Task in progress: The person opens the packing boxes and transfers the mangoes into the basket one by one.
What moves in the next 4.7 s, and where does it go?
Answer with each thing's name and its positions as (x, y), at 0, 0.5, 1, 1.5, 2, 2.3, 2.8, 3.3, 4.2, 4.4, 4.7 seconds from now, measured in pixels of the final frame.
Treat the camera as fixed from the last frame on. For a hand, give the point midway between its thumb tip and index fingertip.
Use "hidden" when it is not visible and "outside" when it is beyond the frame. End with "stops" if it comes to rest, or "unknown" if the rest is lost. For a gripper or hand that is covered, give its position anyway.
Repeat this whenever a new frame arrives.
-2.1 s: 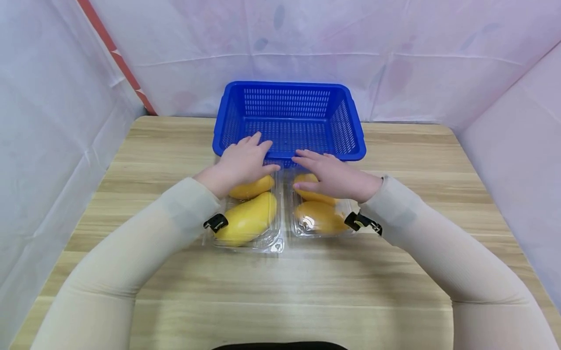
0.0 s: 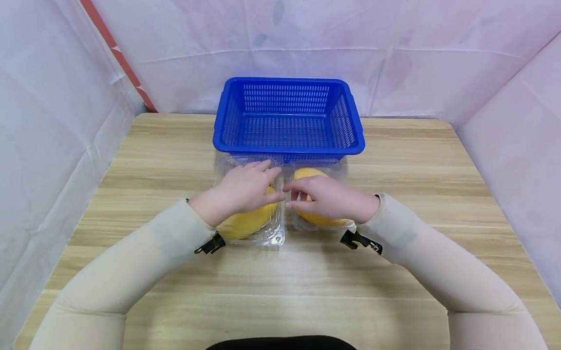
right hand: (291, 200) (294, 211) (298, 219) (299, 242) (294, 252) (291, 250) (287, 253) (286, 249) (284, 252) (285, 253) (283, 246)

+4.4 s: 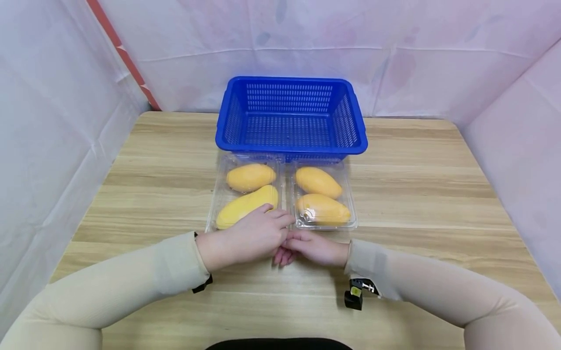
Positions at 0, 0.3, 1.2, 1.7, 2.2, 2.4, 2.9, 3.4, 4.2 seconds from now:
left hand: (295, 241) (293, 244) (295, 244) (293, 240) (290, 238) (286, 211) (284, 170) (283, 159) (289, 163)
right hand: (285, 252) (284, 245) (286, 247) (285, 247) (301, 240) (305, 188) (296, 167) (292, 166) (290, 169)

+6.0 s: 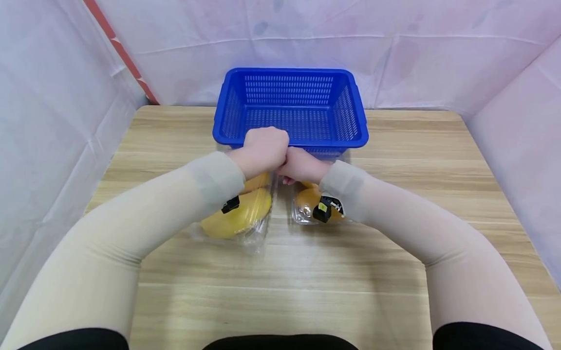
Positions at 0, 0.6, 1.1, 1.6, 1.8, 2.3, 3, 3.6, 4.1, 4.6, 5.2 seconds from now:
left hand: (285, 156) (282, 178) (279, 210) (284, 203) (286, 198) (289, 191) (287, 241) (280, 235) (281, 239) (281, 243) (276, 244)
right hand: (281, 169) (295, 166) (320, 151) (332, 143) (336, 137) (359, 123) stops

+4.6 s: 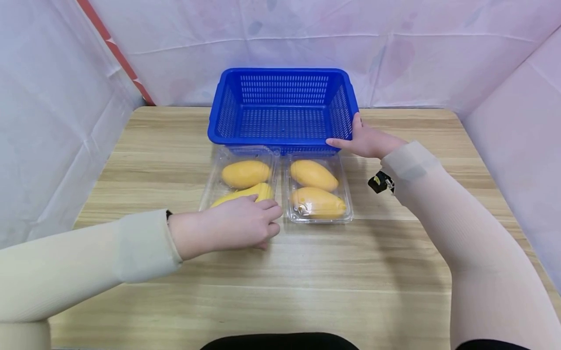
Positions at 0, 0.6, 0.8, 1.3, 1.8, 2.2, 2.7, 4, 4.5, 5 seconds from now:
left hand: (275, 242) (270, 243) (269, 243) (265, 244) (260, 240) (254, 238) (243, 236) (220, 232) (198, 225) (187, 220)

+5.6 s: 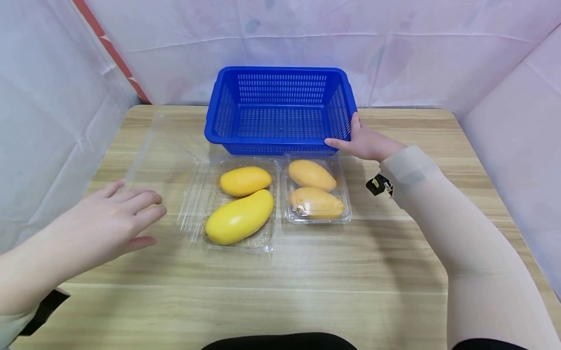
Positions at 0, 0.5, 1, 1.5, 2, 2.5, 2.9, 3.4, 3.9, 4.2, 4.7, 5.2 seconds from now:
small orange-yellow mango: (245, 181) (245, 181) (245, 181) (245, 181) (245, 181) (245, 181) (245, 181) (253, 169) (255, 168) (258, 165) (262, 167) (263, 168)
left hand: (164, 229) (140, 239) (151, 238) (153, 237) (159, 237) (187, 197) (238, 174) (246, 173) (252, 175) (256, 174) stops

